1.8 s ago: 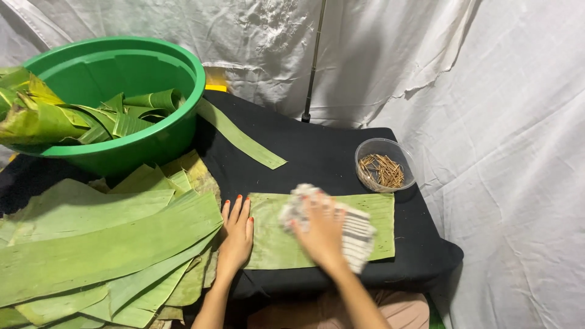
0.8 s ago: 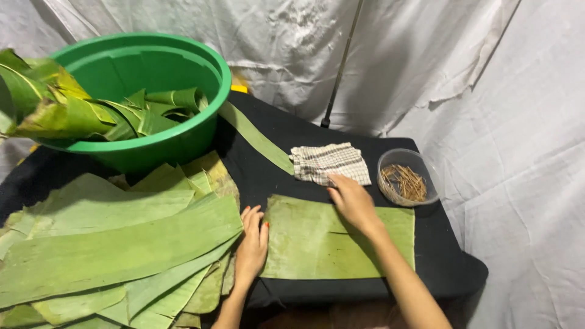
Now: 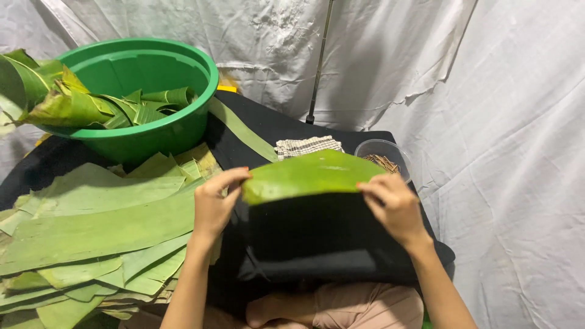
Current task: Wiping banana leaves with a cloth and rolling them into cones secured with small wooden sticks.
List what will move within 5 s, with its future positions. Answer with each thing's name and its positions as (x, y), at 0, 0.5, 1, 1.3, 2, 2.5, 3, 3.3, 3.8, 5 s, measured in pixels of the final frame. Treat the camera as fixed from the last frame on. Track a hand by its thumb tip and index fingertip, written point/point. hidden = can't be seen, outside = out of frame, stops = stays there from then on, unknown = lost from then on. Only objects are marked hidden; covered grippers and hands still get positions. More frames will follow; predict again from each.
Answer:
rectangular green banana leaf: (313, 176) (320, 216) (315, 195) (315, 195) (315, 195) (315, 195) (315, 195) (315, 195) (315, 195) (330, 176)
white checkered cloth: (308, 147) (308, 147) (308, 147) (314, 146) (347, 207) (299, 206) (313, 210) (343, 208) (310, 130) (314, 150)
left hand: (241, 188)/(251, 178) (264, 211)/(264, 194) (268, 211)/(260, 192) (263, 208)/(260, 190) (266, 212)/(262, 191) (264, 215)/(261, 195) (265, 214)/(258, 193) (261, 213)/(256, 192) (263, 210)/(251, 189) (251, 178)/(242, 155)
right hand: (366, 194)/(360, 190) (348, 246)/(346, 243) (314, 180)/(314, 153) (319, 155)/(313, 141) (321, 211)/(321, 189) (275, 215)/(275, 192) (287, 215)/(291, 192) (318, 209)/(323, 190) (306, 143)/(298, 124) (397, 191)/(398, 182)

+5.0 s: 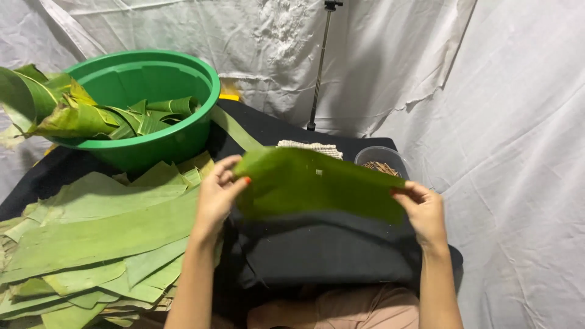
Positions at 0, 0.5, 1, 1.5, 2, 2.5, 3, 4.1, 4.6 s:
rectangular green banana leaf: (318, 183) (309, 213) (306, 216) (313, 210) (303, 199) (292, 190) (303, 157) (300, 161) (300, 165)
left hand: (245, 183)/(236, 160) (235, 222)/(245, 217) (234, 218)/(240, 213) (262, 189)/(268, 194) (281, 185)/(277, 198) (289, 171)/(290, 176) (272, 156)/(281, 148) (280, 170)/(290, 162) (292, 182)/(293, 179)
right hand: (391, 194)/(392, 186) (381, 225)/(367, 215) (369, 217)/(386, 204) (358, 196)/(362, 186) (288, 225)/(280, 215) (307, 220)/(310, 165) (305, 191)/(310, 182) (311, 195)/(307, 192) (314, 193)/(309, 194)

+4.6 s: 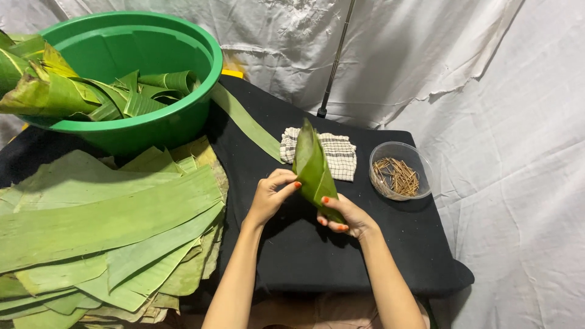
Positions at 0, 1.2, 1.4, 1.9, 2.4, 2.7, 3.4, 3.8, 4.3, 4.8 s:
rectangular green banana leaf: (314, 174) (306, 171) (307, 170) (298, 171) (297, 177) (299, 177) (306, 175) (301, 182) (295, 182) (299, 187)
right hand: (323, 197)/(316, 196) (321, 191)/(318, 175) (323, 190)/(319, 175) (322, 190)/(319, 177) (324, 190)/(319, 181) (311, 202)/(316, 177) (322, 190)/(331, 170) (334, 192)/(322, 174) (311, 206)/(309, 182) (313, 215)/(318, 184)

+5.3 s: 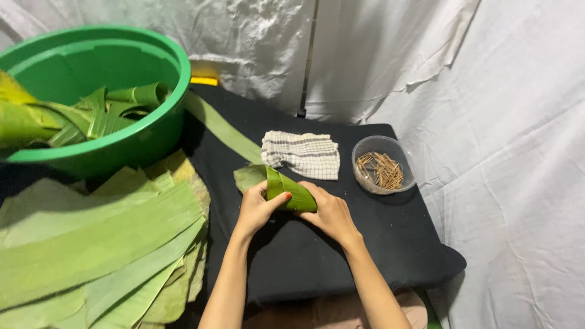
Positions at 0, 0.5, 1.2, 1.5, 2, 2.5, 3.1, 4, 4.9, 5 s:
rectangular green banana leaf: (282, 188) (364, 146) (355, 137) (358, 138) (359, 138) (350, 140) (265, 193) (259, 191) stops
small wooden stick: hidden hidden hidden hidden hidden (385, 161) (284, 187) (277, 195) stops
left hand: (291, 197)/(287, 190) (373, 150)/(369, 145) (359, 141)/(354, 138) (363, 145)/(359, 143) (365, 144)/(362, 144) (354, 145)/(349, 144) (271, 200)/(267, 195) stops
right hand: (303, 216)/(301, 185) (389, 161)/(381, 146) (388, 170)/(387, 172) (379, 173)/(383, 175) (391, 166)/(390, 168) (389, 166)/(389, 161) (288, 188)/(291, 183) (280, 194)/(284, 193) (280, 194)/(282, 195) (279, 195)/(280, 197)

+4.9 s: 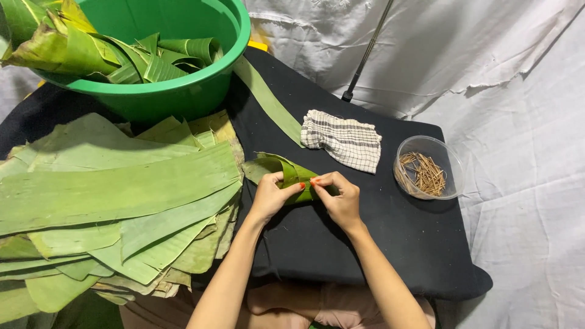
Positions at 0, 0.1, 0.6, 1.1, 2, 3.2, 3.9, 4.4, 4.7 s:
rectangular green banana leaf: (291, 175) (291, 175) (288, 177) (289, 177) (302, 172) (309, 150) (320, 156) (324, 156) (326, 159)
left hand: (303, 189)/(301, 182) (303, 189)/(301, 183) (302, 187)/(299, 179) (303, 188)/(300, 178) (311, 175)/(308, 162) (320, 163)/(301, 146) (315, 164)/(310, 146) (311, 157)/(306, 141) (312, 159)/(303, 136)
right hand: (313, 184)/(315, 186) (311, 185)/(314, 187) (319, 179)/(316, 178) (316, 181)/(314, 179) (320, 193)/(319, 171) (320, 181)/(328, 160) (323, 179)/(328, 161) (327, 180)/(340, 153) (329, 180)/(347, 152)

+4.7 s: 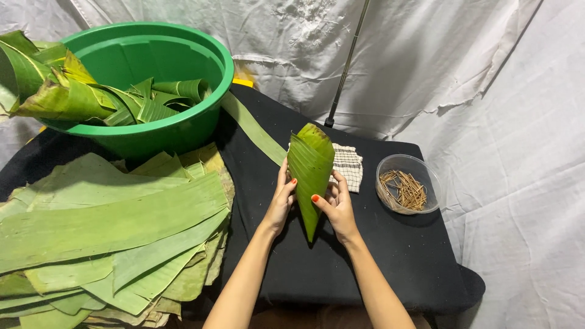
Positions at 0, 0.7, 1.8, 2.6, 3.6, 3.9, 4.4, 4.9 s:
rectangular green banana leaf: (310, 177) (302, 186) (312, 185) (307, 190) stops
left hand: (296, 178)/(288, 157) (300, 183)/(293, 168) (293, 179)/(301, 169) (293, 179)/(280, 154) (301, 185)/(286, 176) (300, 184)/(287, 175) (304, 183)/(297, 170) (292, 176)/(302, 180)
right hand: (312, 196)/(328, 170) (308, 196)/(316, 175) (320, 191)/(332, 168) (329, 184)/(329, 164) (313, 191)/(313, 178) (313, 196)/(315, 177) (310, 195)/(321, 171) (328, 185)/(328, 170)

